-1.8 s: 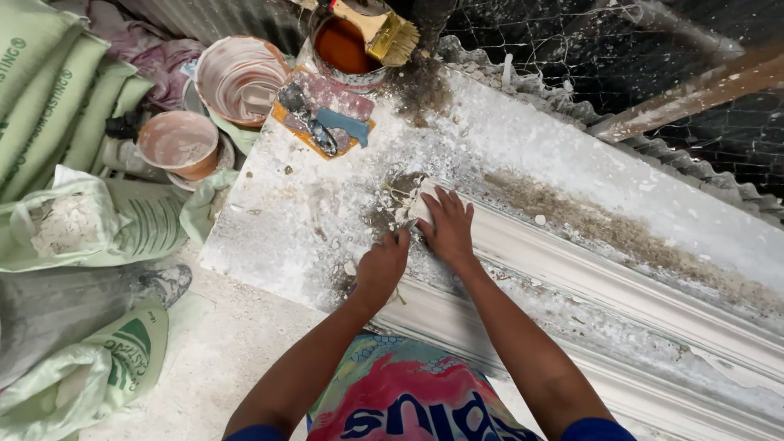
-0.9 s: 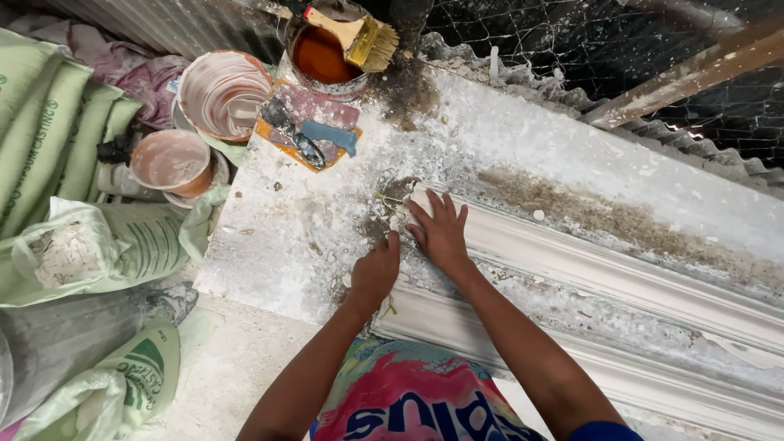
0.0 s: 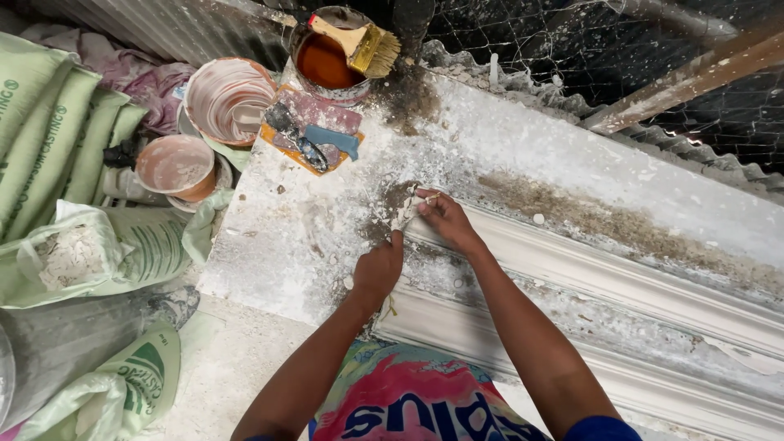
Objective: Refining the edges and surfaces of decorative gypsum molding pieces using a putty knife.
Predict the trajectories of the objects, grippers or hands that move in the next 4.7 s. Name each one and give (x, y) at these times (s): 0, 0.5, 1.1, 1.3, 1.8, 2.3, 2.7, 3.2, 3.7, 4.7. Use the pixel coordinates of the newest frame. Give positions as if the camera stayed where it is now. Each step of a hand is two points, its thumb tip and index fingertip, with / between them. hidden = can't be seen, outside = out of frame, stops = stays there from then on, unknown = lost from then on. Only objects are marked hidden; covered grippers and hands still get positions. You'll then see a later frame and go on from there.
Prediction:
putty knife with purple handle: (396, 225) (401, 222) (400, 219) (402, 220) (407, 213) (405, 220) (409, 213) (406, 216) (407, 211) (415, 196)
left hand: (392, 254)/(392, 236) (394, 249)/(396, 238) (392, 247)/(396, 233) (392, 244)/(397, 234) (395, 237)/(396, 224) (391, 244)/(397, 231) (402, 234)/(406, 231) (402, 243)/(397, 226) (397, 236)/(397, 224) (405, 216)/(409, 209)
right hand: (417, 210)/(424, 218) (428, 212)/(448, 178) (423, 210)/(425, 209) (424, 209)/(426, 207) (425, 208)/(426, 207) (428, 205)/(428, 206) (431, 204)/(428, 206) (431, 205)/(430, 210) (432, 205)/(431, 214) (425, 220)/(430, 198)

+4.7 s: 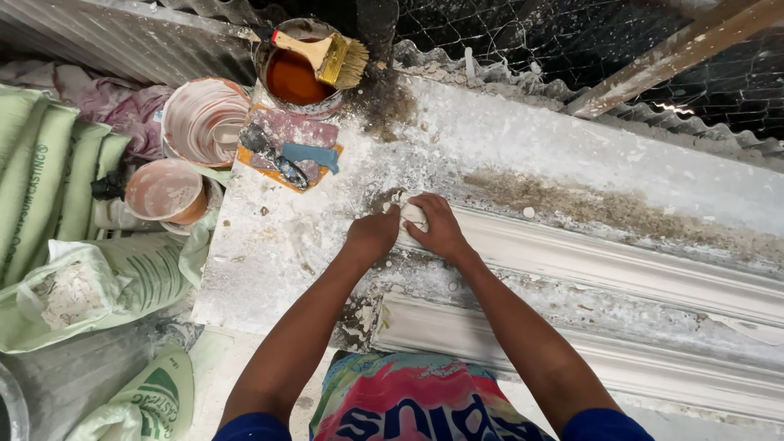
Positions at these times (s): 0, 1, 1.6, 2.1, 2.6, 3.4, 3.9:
left hand: (385, 226)/(389, 218) (399, 209)/(394, 206) (408, 209)/(399, 198) (388, 222)/(388, 207) (399, 226)/(398, 217) (401, 224)/(392, 213) (390, 226)/(383, 214)

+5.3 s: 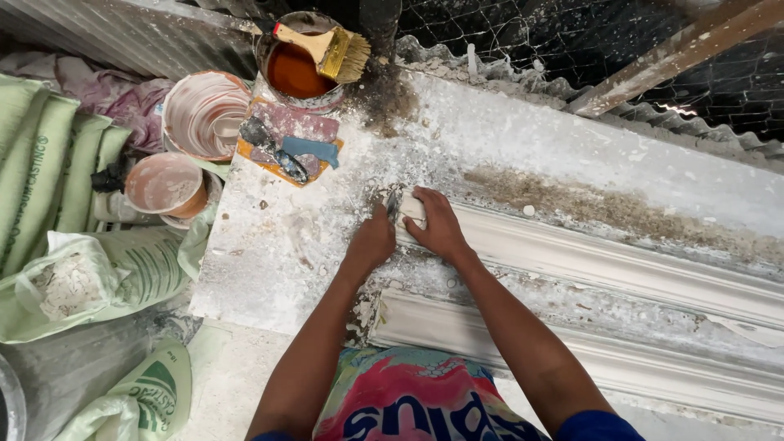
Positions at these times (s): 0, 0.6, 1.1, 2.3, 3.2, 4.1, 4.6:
putty knife with purple handle: (391, 207) (388, 218) (395, 207) (363, 264) (374, 231) (404, 150) (422, 86)
left hand: (389, 226)/(384, 219) (385, 240)/(383, 233) (390, 227)/(386, 223) (363, 304)/(364, 277) (372, 261)/(373, 241) (400, 176)/(401, 157) (418, 106)/(421, 99)

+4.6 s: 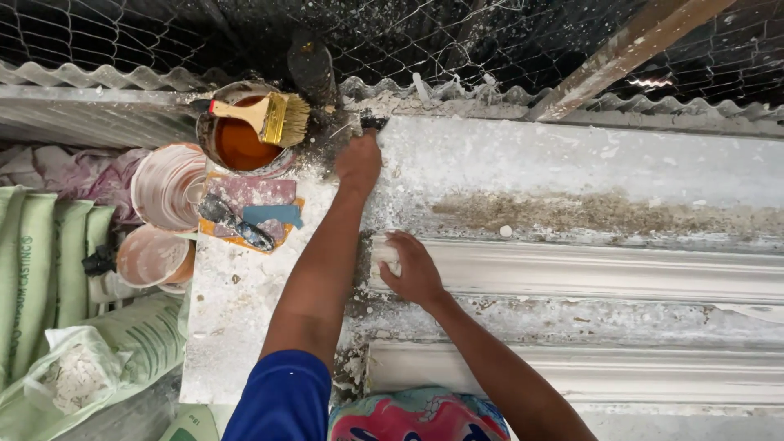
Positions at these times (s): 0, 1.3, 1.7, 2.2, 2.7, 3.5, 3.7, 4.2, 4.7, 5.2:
putty knife with purple handle: (370, 129) (361, 170) (295, 308) (205, 349) (181, 353) (367, 372) (427, 349) (479, 328) (483, 330) (476, 352)
left hand: (370, 149)/(373, 140) (353, 196)/(348, 176) (297, 336)/(294, 314) (221, 359)/(227, 343) (195, 376)/(166, 373) (384, 405)/(367, 383) (438, 388)/(426, 361) (491, 366)/(472, 341) (494, 372)/(485, 342) (434, 371)/(426, 360)
right hand: (383, 264)/(387, 243) (392, 264)/(391, 243) (428, 337)/(421, 323) (419, 343)/(411, 330) (420, 341)/(413, 330) (473, 344)/(464, 338) (498, 337)/(490, 330) (509, 351)/(512, 354) (505, 366)/(489, 338) (497, 371)/(481, 344)

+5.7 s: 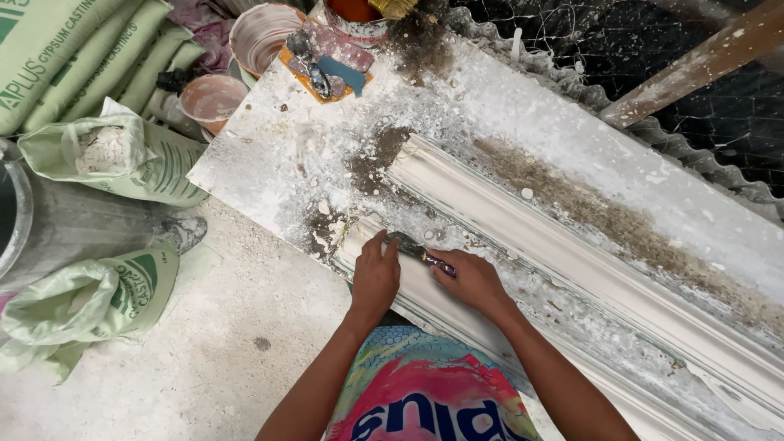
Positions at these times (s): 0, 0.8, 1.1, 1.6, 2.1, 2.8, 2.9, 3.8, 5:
putty knife with purple handle: (420, 252) (407, 238) (406, 240) (408, 243) (403, 235) (404, 242) (385, 232) (412, 255) (345, 205)
left hand: (395, 257)/(397, 240) (381, 236)/(383, 228) (375, 237)/(379, 232) (378, 240)/(382, 239) (369, 230)/(375, 228) (370, 240)/(379, 236) (349, 228)/(358, 225) (425, 269)/(428, 270) (321, 191)/(335, 186)
right hand: (434, 270)/(429, 253) (419, 252)/(411, 236) (417, 256)/(408, 239) (419, 257)/(412, 243) (415, 249)/(406, 233) (419, 256)/(412, 242) (397, 249)/(389, 232) (424, 309)/(423, 269) (433, 275)/(439, 262)

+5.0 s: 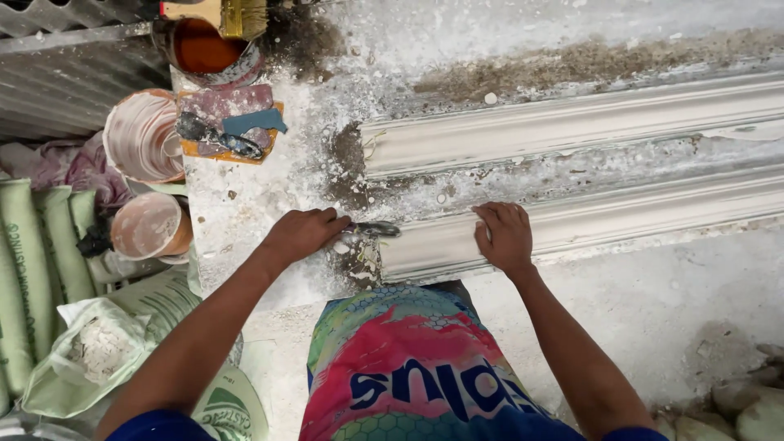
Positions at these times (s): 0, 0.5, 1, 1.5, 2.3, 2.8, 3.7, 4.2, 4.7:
putty knife with purple handle: (365, 229) (367, 224) (360, 221) (368, 221) (385, 216) (414, 215) (429, 213) (401, 213) (447, 212)
left hand: (337, 235)/(344, 221) (341, 226)/(346, 216) (333, 222)/(342, 212) (338, 223)/(347, 214) (356, 216)/(366, 206) (388, 217)/(399, 205) (404, 211)/(414, 203) (378, 213)/(385, 206) (426, 214)/(432, 203)

